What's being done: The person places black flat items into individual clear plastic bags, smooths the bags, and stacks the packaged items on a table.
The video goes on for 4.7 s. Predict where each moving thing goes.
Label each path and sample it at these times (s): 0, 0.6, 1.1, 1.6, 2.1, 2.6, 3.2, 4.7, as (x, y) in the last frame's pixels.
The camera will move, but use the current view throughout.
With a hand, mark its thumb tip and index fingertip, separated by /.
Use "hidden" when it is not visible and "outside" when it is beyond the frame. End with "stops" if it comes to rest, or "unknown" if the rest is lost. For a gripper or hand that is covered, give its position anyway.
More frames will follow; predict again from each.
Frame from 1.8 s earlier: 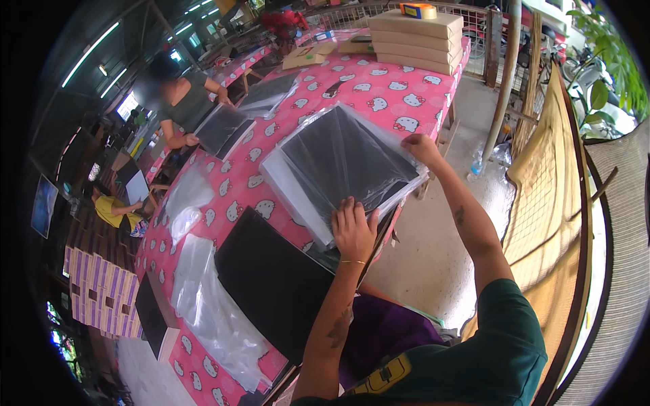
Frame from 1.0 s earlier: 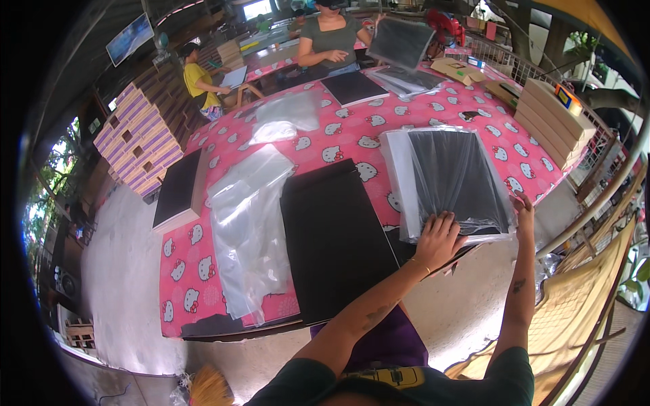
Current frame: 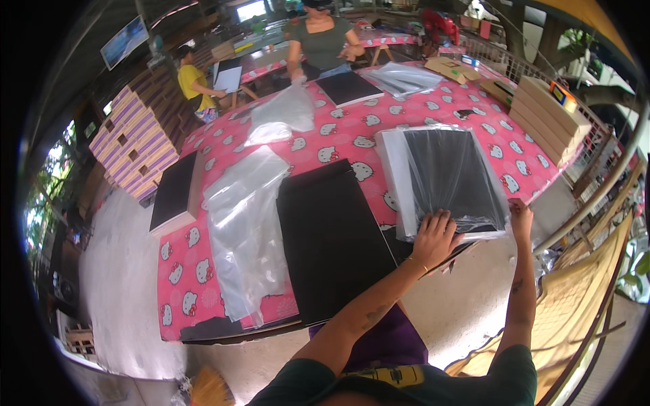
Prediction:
left hand: (462, 235)/(452, 220) (459, 233)/(449, 221) (457, 233)/(446, 220) (459, 234)/(448, 219) (458, 233)/(447, 219) (460, 234)/(450, 219) (417, 234)/(408, 218) (250, 271)/(248, 275)
right hand: (513, 206)/(512, 200) (508, 215)/(510, 209) (509, 210)/(510, 205) (511, 209)/(511, 209) (514, 208)/(512, 208) (513, 219)/(511, 219) (471, 218)/(479, 206) outside

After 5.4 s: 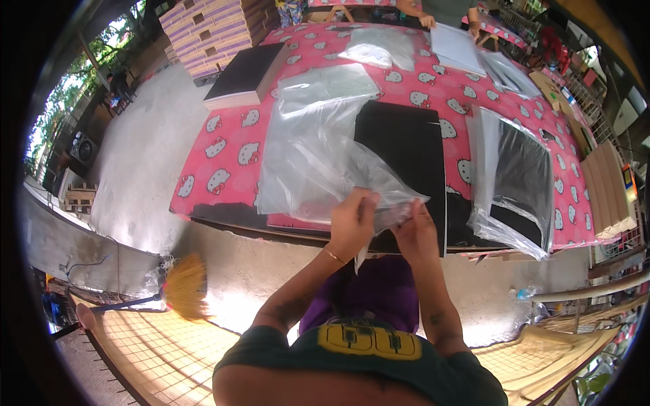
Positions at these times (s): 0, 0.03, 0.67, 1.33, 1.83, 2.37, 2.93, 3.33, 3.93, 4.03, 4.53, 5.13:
black board with white back: (404, 162) (404, 162) (404, 162) (404, 162) (404, 162) (404, 162) (404, 162) (404, 162) (404, 162) (404, 162) (403, 220) (397, 102)
clear plastic bag: (361, 185) (371, 195) (456, 195) (415, 236) (402, 246) (397, 236) (424, 267) (420, 256) (386, 265) (386, 264) (398, 271) (399, 102)
clear plastic bag: hidden hidden (297, 136) (307, 152) stops
left hand: (375, 199)/(370, 198) (366, 195)/(363, 194) (337, 166)/(331, 150) (369, 213)/(370, 203) (381, 235)/(398, 232) (339, 221)/(335, 225) (370, 261)/(374, 257) (352, 255)/(356, 257) (332, 253)/(330, 233) (333, 252)/(332, 233) (308, 238)/(307, 228) (315, 146)/(321, 134)
right hand: (419, 203)/(407, 195) (427, 205)/(417, 195) (457, 222)/(463, 222) (440, 245)/(429, 218) (418, 251)/(419, 246) (474, 244)/(461, 239) (481, 251)/(473, 242) (481, 248)/(467, 242) (439, 271)/(445, 250) (438, 269)/(446, 249) (484, 279)/(484, 249) (465, 174)/(459, 161)

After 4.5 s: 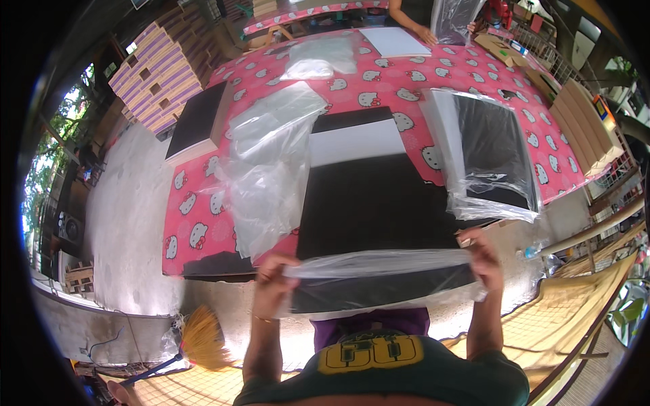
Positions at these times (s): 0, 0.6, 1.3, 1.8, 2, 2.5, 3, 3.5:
black board with white back: (376, 228) (342, 112) (318, 95) (405, 79) (406, 89) (492, 140) (496, 146) (502, 150)
clear plastic bag: (381, 282) (342, 112) (318, 95) (405, 82) (405, 91) (494, 141) (498, 147) (504, 151)
clear plastic bag: (259, 193) (259, 193) (259, 193) (259, 193) (259, 193) (259, 193) (257, 186) (292, 178)
left hand: (289, 271)/(286, 262) (274, 180)/(276, 166) (285, 147)/(279, 133) (371, 186)/(381, 191) (375, 181)/(383, 184) (283, 206)/(286, 202) (254, 206)/(248, 201) (294, 205)/(293, 200)
right hand: (473, 264)/(466, 233) (428, 162)/(419, 152) (454, 160)/(442, 154) (482, 138)/(484, 127) (482, 147)/(486, 138) (528, 174)/(532, 167) (526, 193)/(529, 185) (342, 243)/(333, 227)

